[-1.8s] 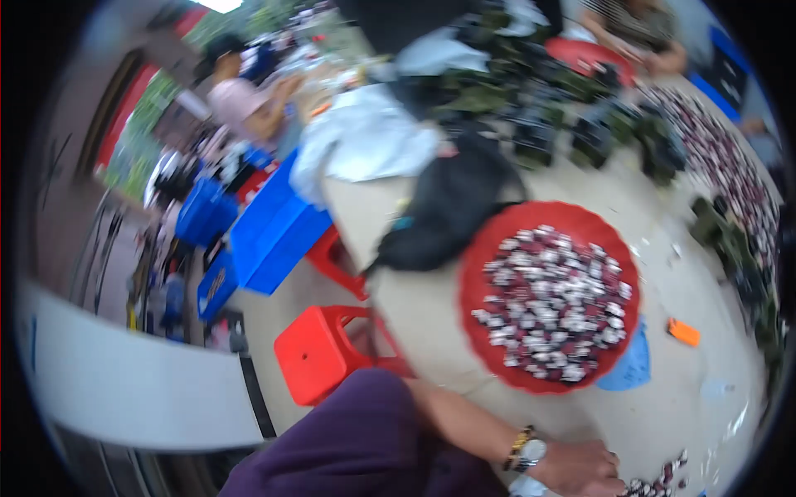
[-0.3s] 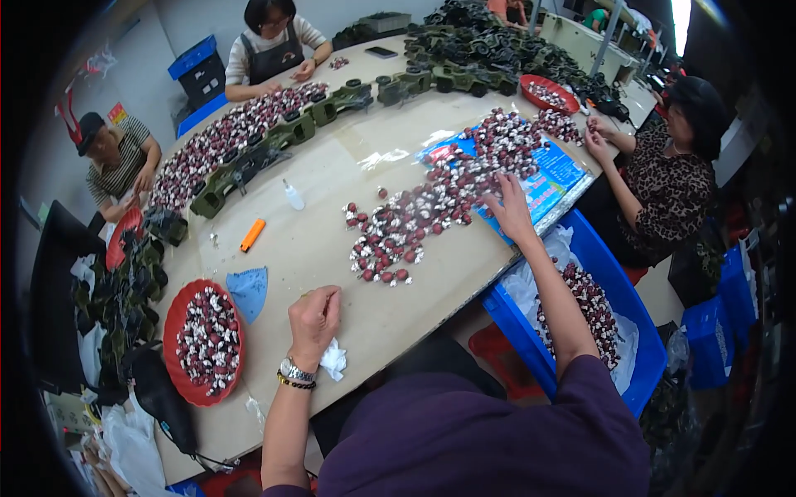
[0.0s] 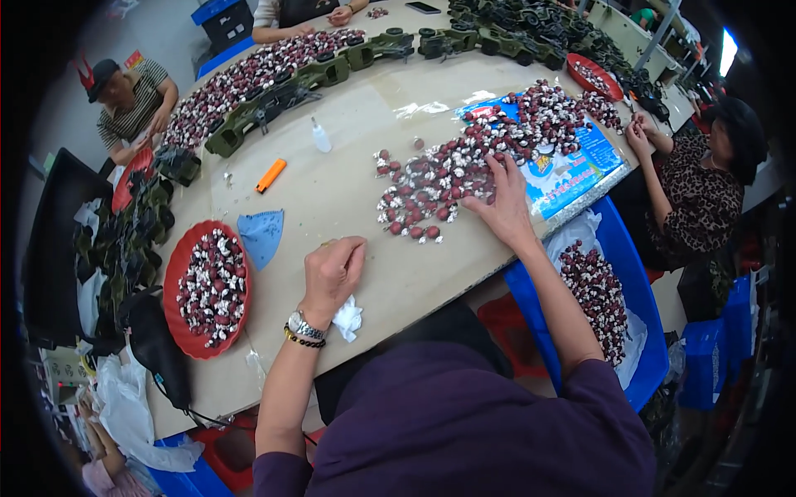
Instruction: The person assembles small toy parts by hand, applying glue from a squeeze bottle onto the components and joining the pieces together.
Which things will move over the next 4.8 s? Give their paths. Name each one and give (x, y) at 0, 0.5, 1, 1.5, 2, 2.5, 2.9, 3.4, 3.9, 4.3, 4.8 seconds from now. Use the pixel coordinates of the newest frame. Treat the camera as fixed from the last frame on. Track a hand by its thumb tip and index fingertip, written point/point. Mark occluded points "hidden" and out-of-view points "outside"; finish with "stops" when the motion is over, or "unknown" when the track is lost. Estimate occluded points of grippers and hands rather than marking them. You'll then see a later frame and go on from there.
handful of maroon and white toy figurines: hidden hidden hidden hidden (313, 236) (306, 246) (309, 246) (308, 245) (309, 247) (303, 248) (296, 250)
left hand: (360, 246)/(361, 245) (365, 247)/(364, 246) (302, 219)/(307, 221) (297, 196)/(307, 199) (302, 210)/(308, 208) (298, 221)/(309, 222) (297, 220)/(314, 217) (288, 221)/(310, 219) (292, 221)/(316, 219) (275, 221)/(309, 219) (271, 223)/(297, 216)
right hand: (468, 199)/(495, 156) (382, 247)/(391, 191) (345, 237)/(337, 215) (325, 182)/(313, 169) (316, 206)/(303, 192) (310, 215)/(299, 209) (311, 217)/(300, 209) (311, 222)/(299, 209) (314, 228)/(294, 213) (318, 207)/(299, 194) (344, 199)/(332, 195)

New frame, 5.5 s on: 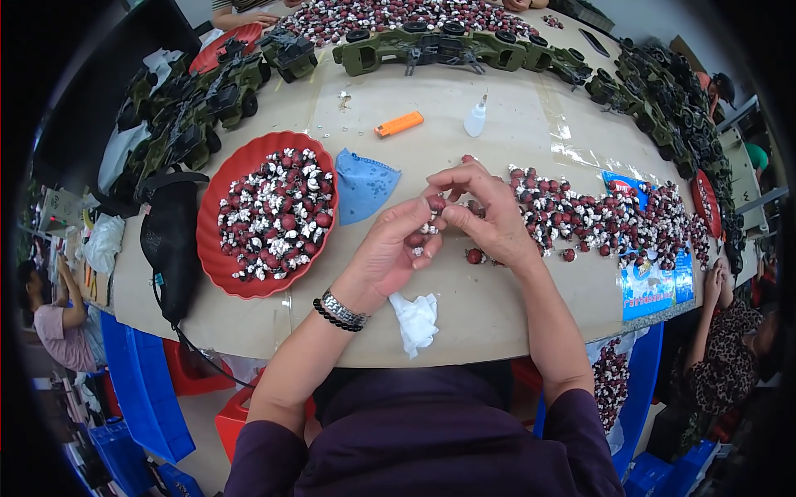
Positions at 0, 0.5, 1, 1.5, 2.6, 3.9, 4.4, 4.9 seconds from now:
right hand: (445, 208)/(439, 182) (447, 204)/(430, 193) (444, 206)/(427, 194) (461, 188)/(447, 173) (446, 209)/(441, 193) (454, 204)/(456, 181) (436, 226)/(440, 186) (434, 227)/(435, 186)

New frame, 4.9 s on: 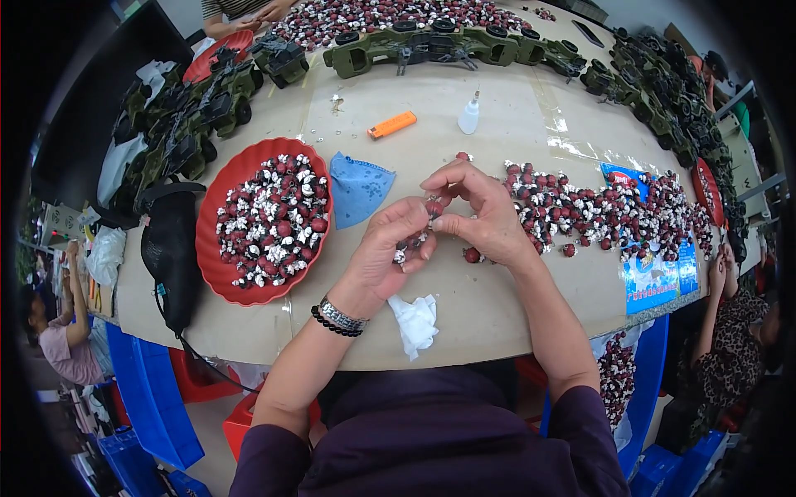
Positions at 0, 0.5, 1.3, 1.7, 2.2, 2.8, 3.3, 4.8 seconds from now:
small maroon and white toy figurine: hidden hidden hidden (431, 196) (425, 202) (427, 204) (428, 205) (427, 212)
handful of maroon and white toy figurines: (408, 247) (410, 239) (405, 241) (402, 242) (401, 241) (401, 241) (390, 218) (394, 224)
left hand: (423, 207)/(434, 213) (408, 199)/(434, 212) (394, 195)/(412, 225) (408, 195)/(423, 200) (410, 201)/(414, 206) (412, 198)/(421, 204) (420, 205)/(422, 201) (418, 216)/(416, 217)
right hand: (429, 228)/(429, 186) (443, 210)/(438, 176) (475, 192)/(465, 173) (433, 206)/(432, 184) (425, 216)/(424, 193) (431, 202)/(428, 193) (436, 197)/(432, 195) (438, 209)/(433, 206)

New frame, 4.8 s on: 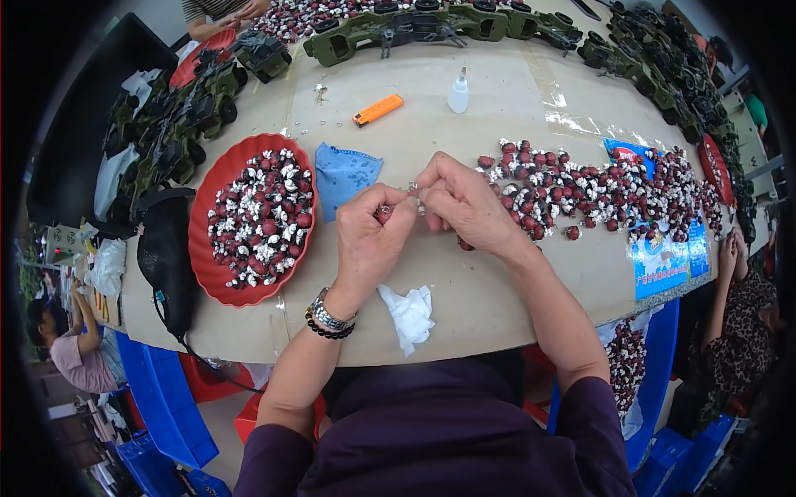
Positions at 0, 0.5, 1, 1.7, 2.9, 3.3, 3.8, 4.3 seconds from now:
small white glue squeeze bottle: (458, 94) (458, 94) (458, 94) (458, 94) (458, 94) (465, 97) (472, 160) (465, 201)
small maroon and white toy figurine: (417, 199) (417, 201) (416, 201) (414, 175) (389, 177) (403, 183) (396, 177) (399, 184)
handful of maroon and white toy figurines: (383, 214) (383, 214) (382, 214) (369, 207) hidden hidden hidden hidden
left hand: (408, 203)/(406, 205) (406, 203)/(405, 208) (407, 204)/(404, 207) (410, 197)/(410, 179) (378, 175)/(397, 173) (385, 175)/(409, 173) (379, 175)/(409, 170) (384, 179)/(411, 177)
right hand: (428, 195)/(423, 193) (427, 195)/(423, 195) (426, 197)/(422, 197) (430, 174)/(414, 164) (451, 152)/(465, 132) (454, 105)/(474, 88) (469, 169)/(465, 135) (458, 209)/(466, 192)

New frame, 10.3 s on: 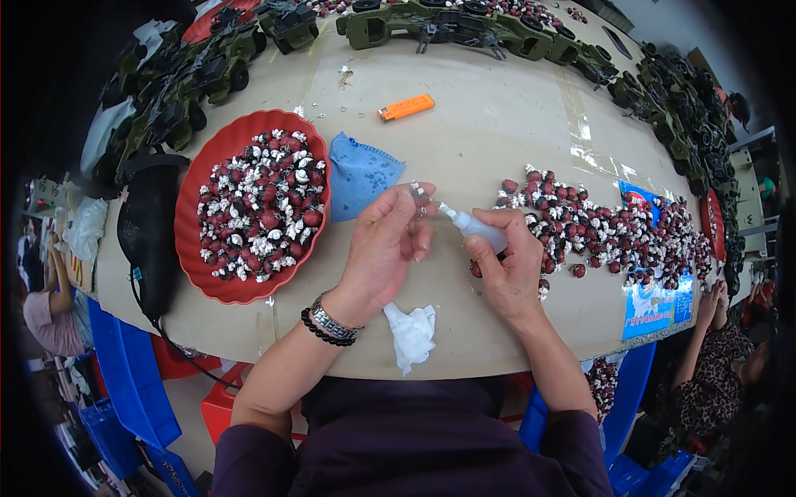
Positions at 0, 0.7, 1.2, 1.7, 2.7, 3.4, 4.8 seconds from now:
small white glue squeeze bottle: (479, 230) (503, 210) (475, 197) (482, 203) (476, 208) (490, 210) (505, 219)
small maroon and white toy figurine: (419, 196) (428, 196) (437, 198) (447, 210) (444, 215) (451, 206) (415, 217)
left hand: (406, 188)/(431, 191) (413, 189)/(438, 191) (420, 190)/(438, 197) (433, 206)/(454, 196) (433, 211)/(433, 223) (443, 217)/(446, 191) (395, 199)/(426, 208)
right hand: (471, 237)/(480, 224) (482, 219)/(497, 189) (437, 213)/(426, 181) (453, 221)/(435, 199) (449, 224)/(432, 204) (454, 215)/(460, 199) (469, 206)/(485, 202)

